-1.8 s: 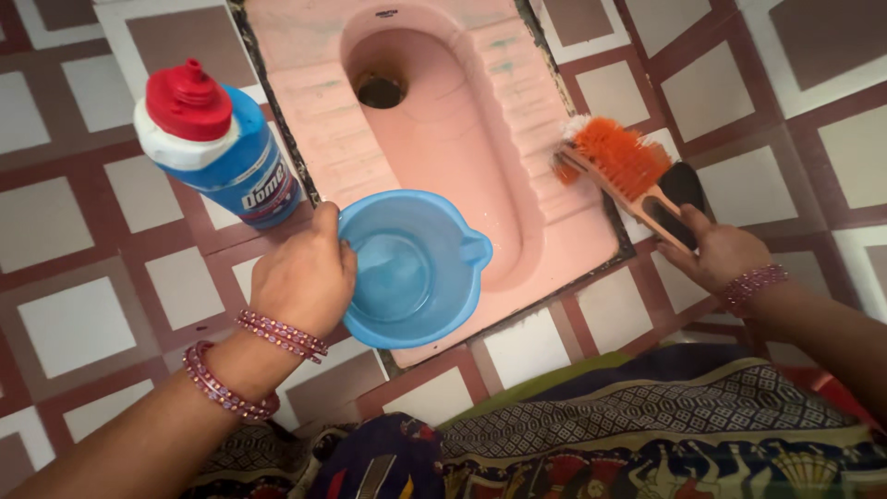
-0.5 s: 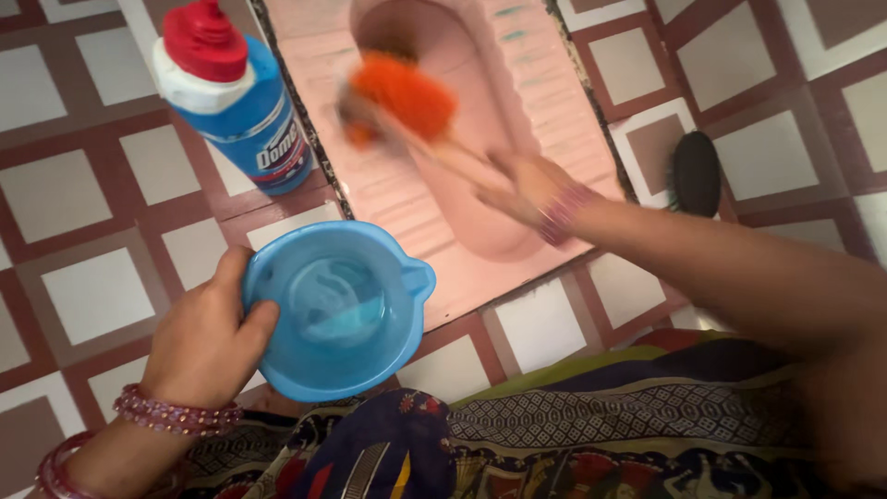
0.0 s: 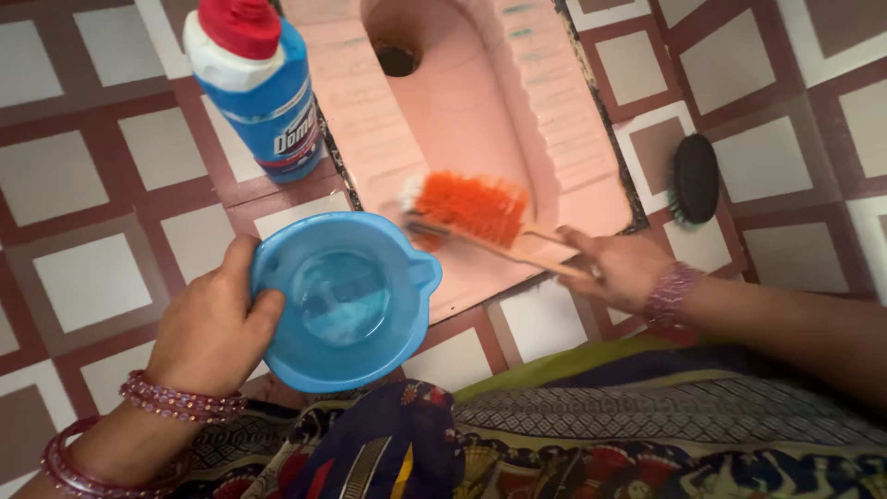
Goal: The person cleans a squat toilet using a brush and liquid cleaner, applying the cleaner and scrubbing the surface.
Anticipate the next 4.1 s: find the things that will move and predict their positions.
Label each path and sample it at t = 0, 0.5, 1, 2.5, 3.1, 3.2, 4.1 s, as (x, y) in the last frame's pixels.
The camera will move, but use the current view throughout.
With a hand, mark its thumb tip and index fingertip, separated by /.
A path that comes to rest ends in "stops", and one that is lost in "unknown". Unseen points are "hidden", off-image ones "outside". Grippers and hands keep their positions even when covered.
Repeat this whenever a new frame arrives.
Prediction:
blue plastic mug: (341, 301) (342, 302) (365, 297) (363, 281) stops
blue Domex cleaner bottle with red cap: (265, 94) (265, 94) (265, 94) (257, 90) (263, 57) (312, 58) (389, 165)
orange-bristled toilet brush: (492, 230) (419, 50) (505, 211) (515, 258) (637, 208) (561, 252) (622, 194)
left hand: (274, 291)/(254, 259) (265, 298)/(244, 263) (280, 292)/(257, 246) (270, 163)/(224, 64) (276, 77)/(258, 74) (308, 71)/(292, 52) (422, 208)/(427, 191)
right hand: (555, 275)/(558, 223) (446, 110)/(454, 126) (552, 276)/(562, 265) (605, 308)/(582, 250) (691, 268)/(682, 234) (637, 300)/(624, 253) (669, 255)/(680, 216)

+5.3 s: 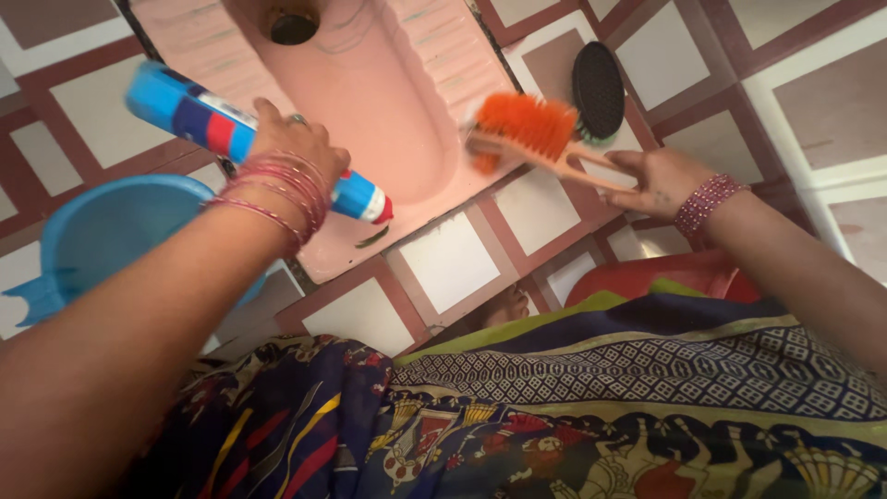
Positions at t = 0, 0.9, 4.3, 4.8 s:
blue Domex cleaner bottle with red cap: (252, 143) (176, 81) (163, 64) (153, 66)
orange-bristled toilet brush: (546, 147) (595, 134) (539, 178) (522, 175)
left hand: (311, 197)/(331, 161) (146, 150)/(134, 56) (189, 110)/(151, 20) (181, 107)/(141, 23)
right hand: (608, 200)/(614, 157) (644, 184)/(654, 146) (610, 223)/(604, 178) (595, 217)/(592, 174)

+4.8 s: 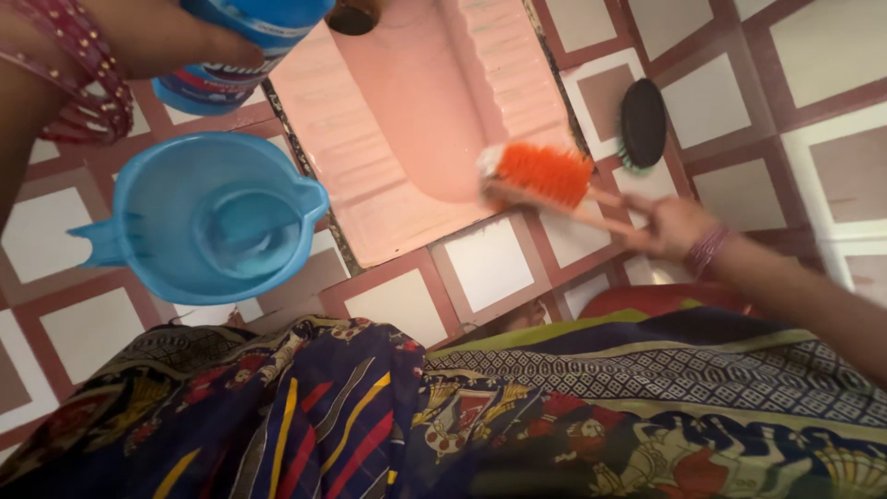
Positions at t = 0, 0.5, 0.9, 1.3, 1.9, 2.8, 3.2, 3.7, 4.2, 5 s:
blue Domex cleaner bottle with red cap: (243, 39) (265, 49) (252, 42) (239, 39) (226, 43) (240, 49) (241, 47) (246, 47) (249, 41) (251, 39)
orange-bristled toilet brush: (557, 191) (518, 121) (557, 129) (530, 136) (549, 127) (525, 176) (488, 177) (449, 144) (455, 146) (478, 183)
left hand: (262, 81)/outside (273, 101)/(268, 5) (259, 93)/outside (251, 87)/outside (242, 83)/outside (250, 93)/outside (252, 89)/outside (253, 90)/outside (257, 91)/outside (263, 85)/outside
right hand: (625, 241)/(626, 199) (589, 151)/(599, 115) (625, 174)/(632, 129) (597, 163)/(604, 125) (623, 171)/(623, 116) (586, 220)/(586, 188) (547, 226)/(543, 227) (496, 204)/(499, 203) (509, 200)/(518, 159) (539, 235)/(538, 181)

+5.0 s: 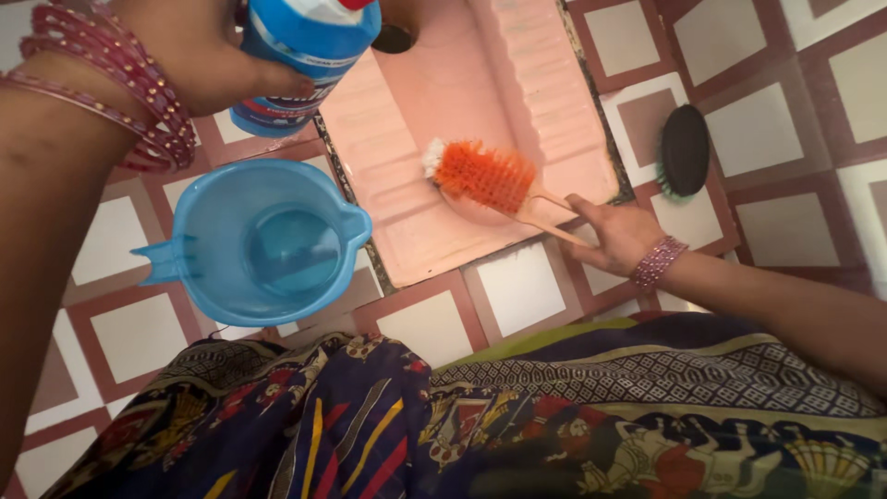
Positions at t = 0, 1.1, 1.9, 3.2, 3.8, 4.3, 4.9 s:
blue Domex cleaner bottle with red cap: (299, 58) hidden (281, 50) hidden (231, 41) (252, 57) (269, 65)
orange-bristled toilet brush: (506, 194) (459, 115) (438, 163) (402, 139) (395, 90) (373, 58) (370, 67)
right hand: (566, 247)/(567, 194) (517, 198)/(520, 148) (504, 216)/(516, 204) (456, 186)/(479, 158) (455, 154)/(463, 83) (419, 122)/(442, 87) (411, 132)/(434, 85)

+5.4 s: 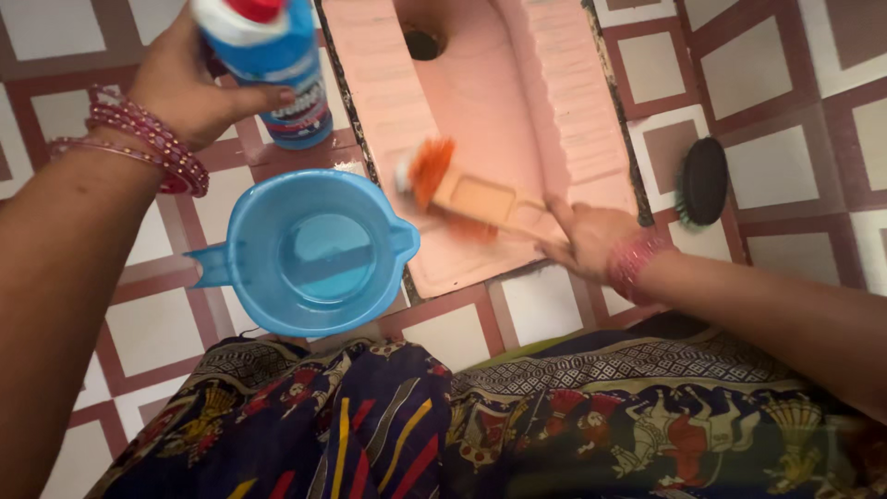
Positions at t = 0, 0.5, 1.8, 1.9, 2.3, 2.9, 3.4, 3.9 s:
blue Domex cleaner bottle with red cap: (277, 67) (282, 61) (271, 30) (269, 34) (324, 21) (334, 26) stops
orange-bristled toilet brush: (480, 201) (439, 161) outside outside outside outside outside outside
left hand: (286, 97)/(250, 11) (312, 66)/outside (296, 44)/outside (298, 44)/outside (357, 45)/outside (368, 46)/outside stops
right hand: (537, 246)/(547, 200) (491, 208)/(505, 168) (421, 29)/(444, 1) (451, 16)/outside (549, 13)/(582, 9) (434, 29)/(452, 20) (439, 24)/(449, 43) (441, 8)/(426, 29)

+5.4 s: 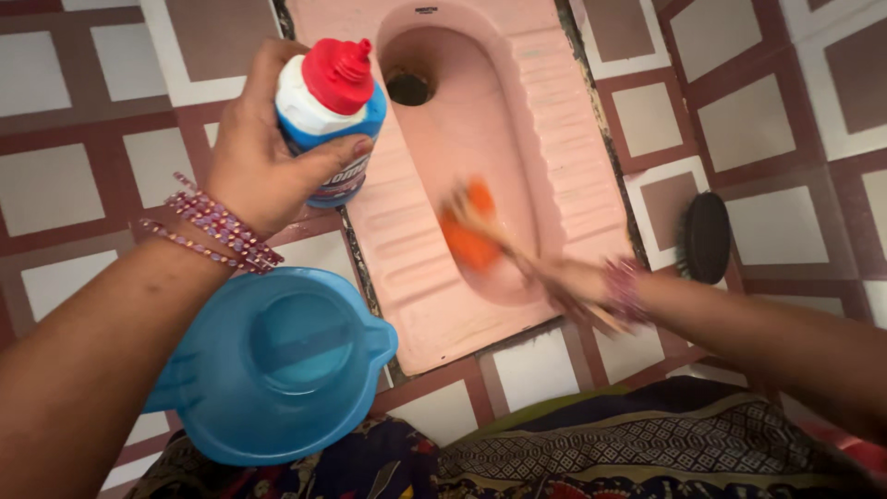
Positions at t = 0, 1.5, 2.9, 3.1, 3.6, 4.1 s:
orange-bristled toilet brush: (492, 238) (593, 153) (576, 54) (594, 165) (562, 26) (608, 187)
left hand: (365, 145)/(318, 62) (360, 145)/(313, 59) (371, 140)/(319, 53) (374, 141)/(324, 57) (373, 138)/(322, 55) (371, 137)/(327, 41)
right hand: (521, 242)/(535, 235) (641, 229)/(635, 173) (610, 120)/(621, 61) (642, 230)/(648, 168) (594, 93)/(603, 41) (650, 244)/(658, 187)

